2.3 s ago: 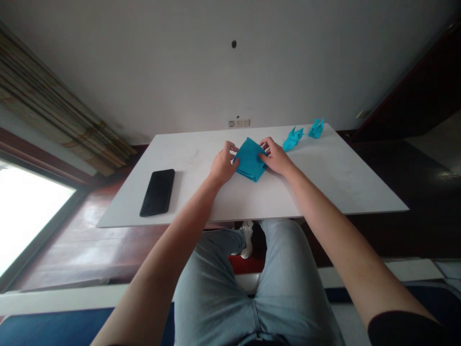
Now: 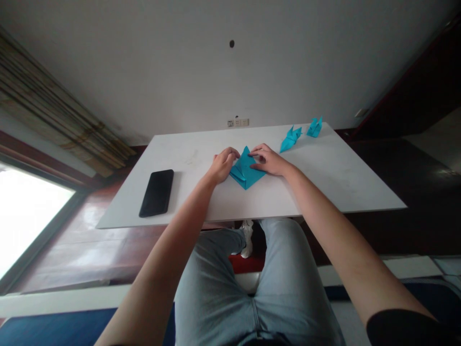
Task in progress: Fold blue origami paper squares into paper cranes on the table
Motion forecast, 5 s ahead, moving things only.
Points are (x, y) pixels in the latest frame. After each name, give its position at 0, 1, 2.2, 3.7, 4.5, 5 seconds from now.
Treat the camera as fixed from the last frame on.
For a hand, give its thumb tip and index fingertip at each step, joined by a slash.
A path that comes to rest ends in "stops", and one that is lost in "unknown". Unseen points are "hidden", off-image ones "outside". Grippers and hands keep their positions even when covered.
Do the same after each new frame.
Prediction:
partly folded blue origami paper: (246, 169) (249, 172) (249, 182) (249, 187) (261, 188) (264, 190)
left hand: (233, 154)/(240, 157) (251, 189)/(249, 158) (250, 175)/(241, 156) (249, 153)/(243, 155) (247, 151)/(242, 155) (249, 160)/(245, 161)
right hand: (249, 168)/(246, 157) (252, 184)/(244, 159) (249, 169)/(250, 161) (245, 166)/(253, 165) stops

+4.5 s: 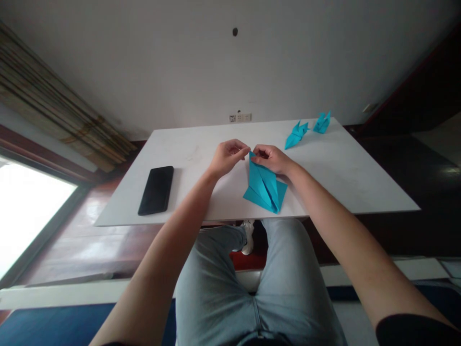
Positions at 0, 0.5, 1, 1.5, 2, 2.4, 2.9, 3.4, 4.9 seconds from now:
partly folded blue origami paper: (264, 186) (267, 188) (269, 189) (265, 188) (258, 184) (253, 191) (253, 194) (252, 194) (253, 150)
left hand: (250, 147)/(245, 151) (252, 157)/(248, 158) (252, 159)/(248, 160) (253, 153)/(246, 154) (255, 149)/(249, 155) (260, 155)/(248, 160) (260, 158)/(249, 162) (258, 159)/(246, 163) (250, 148)/(247, 152)
right hand: (247, 162)/(255, 161) (248, 165)/(256, 163) (250, 167)/(257, 164) (249, 164)/(257, 163) (255, 150)/(260, 150) (250, 154)/(257, 152) (249, 152)/(257, 153) (259, 139)/(265, 140) (255, 145)/(261, 141)

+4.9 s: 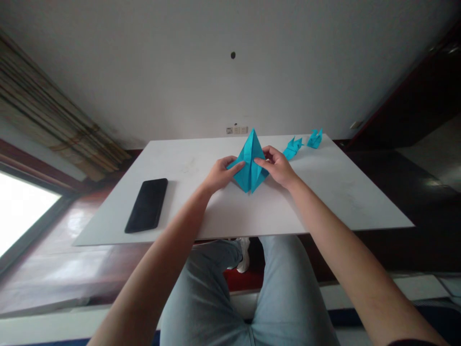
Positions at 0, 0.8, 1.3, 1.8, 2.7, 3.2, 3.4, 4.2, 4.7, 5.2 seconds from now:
partly folded blue origami paper: (250, 164) (250, 171) (247, 171) (249, 162) (250, 176) (244, 173) stops
left hand: (247, 162)/(243, 166) (243, 168)/(242, 164) (245, 158)/(251, 167) (246, 158)/(249, 160) (251, 189)/(251, 174) (244, 183)/(247, 173) (244, 181)/(248, 175) (248, 183)/(247, 173) (233, 164)/(238, 161) (231, 175)/(239, 167)
right hand: (252, 160)/(257, 155) (248, 169)/(255, 166) (253, 158)/(248, 163) (253, 158)/(248, 149) (252, 167)/(252, 169) (255, 174)/(251, 163) (253, 174)/(250, 161) (250, 177)/(248, 174) (250, 177)/(245, 173) (250, 179)/(242, 175)

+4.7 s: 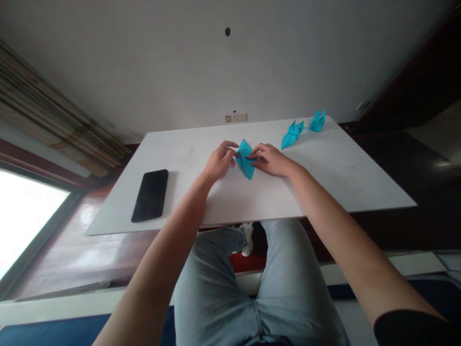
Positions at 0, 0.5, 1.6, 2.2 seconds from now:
left hand: (232, 152)/(237, 148) (231, 164)/(238, 155) (249, 180)/(245, 155) (237, 169)/(238, 162)
right hand: (250, 164)/(245, 161) (250, 167)/(242, 163) (250, 177)/(246, 159) (249, 154)/(259, 164)

